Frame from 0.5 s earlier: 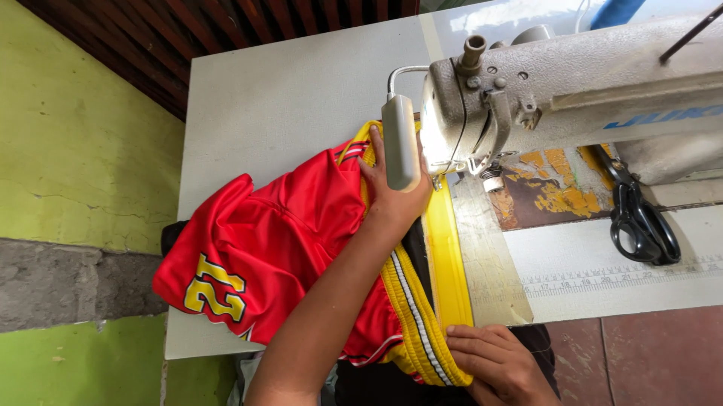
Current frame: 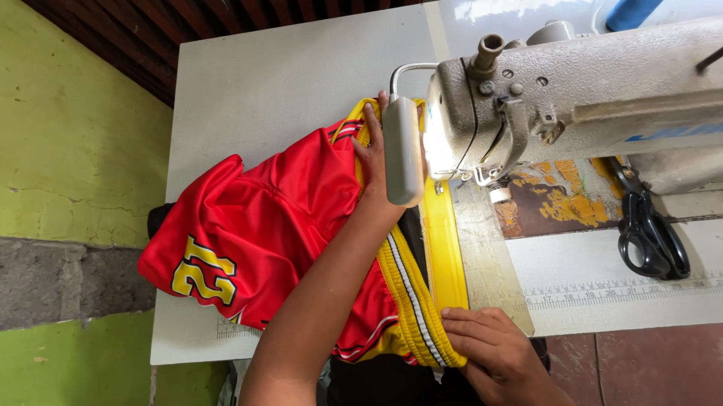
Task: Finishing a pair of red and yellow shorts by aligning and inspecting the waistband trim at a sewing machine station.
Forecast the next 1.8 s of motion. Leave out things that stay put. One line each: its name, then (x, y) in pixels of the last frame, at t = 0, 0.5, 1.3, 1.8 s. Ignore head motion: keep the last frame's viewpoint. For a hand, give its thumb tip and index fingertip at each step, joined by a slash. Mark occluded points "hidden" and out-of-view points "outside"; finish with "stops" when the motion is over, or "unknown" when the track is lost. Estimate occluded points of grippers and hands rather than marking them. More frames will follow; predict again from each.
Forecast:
red and yellow shorts: (305, 239) (302, 219) (298, 212) (296, 220)
left hand: (416, 148)/(408, 100) (408, 117)/(414, 87) (421, 125)/(417, 96) (434, 235)/(435, 219)
right hand: (453, 347)/(438, 334) (456, 322)/(436, 314) (467, 284)/(431, 268) outside

